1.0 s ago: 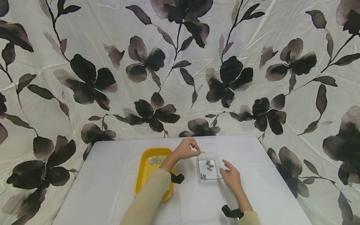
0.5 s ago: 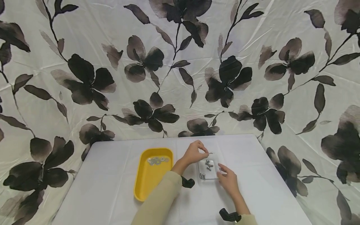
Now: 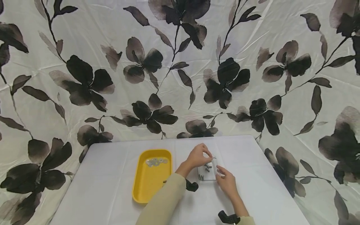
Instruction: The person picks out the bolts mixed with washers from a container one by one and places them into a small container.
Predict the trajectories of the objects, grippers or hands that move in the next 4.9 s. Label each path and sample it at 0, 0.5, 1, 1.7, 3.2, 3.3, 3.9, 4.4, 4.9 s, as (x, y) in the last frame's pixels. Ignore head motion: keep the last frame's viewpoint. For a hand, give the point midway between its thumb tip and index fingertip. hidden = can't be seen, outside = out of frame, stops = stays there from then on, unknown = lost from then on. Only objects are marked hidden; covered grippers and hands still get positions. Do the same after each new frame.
small silver bolt: (165, 182) (165, 182) (165, 182) (165, 182) (165, 182) (165, 182) (166, 178) (165, 176) (165, 171)
left hand: (206, 157) (206, 160) (195, 159) (167, 158) (160, 175) (161, 175) (162, 177) (160, 175) (160, 171)
right hand: (211, 169) (210, 169) (207, 164) (170, 172) (163, 181) stops

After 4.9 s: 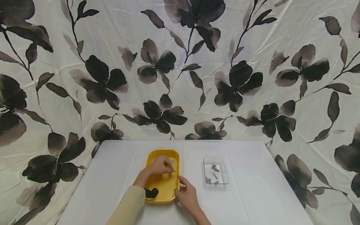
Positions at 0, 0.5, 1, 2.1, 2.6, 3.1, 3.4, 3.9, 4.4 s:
small silver bolt: (174, 170) (174, 169) (179, 166) (201, 163) (211, 162) (215, 164) (217, 164) (220, 163) (221, 165)
left hand: (168, 170) (168, 168) (173, 167) (194, 163) (204, 161) (208, 163) (209, 163) (213, 163) (215, 164)
right hand: (171, 181) (171, 181) (172, 180) (219, 163) (221, 167) (219, 170) stops

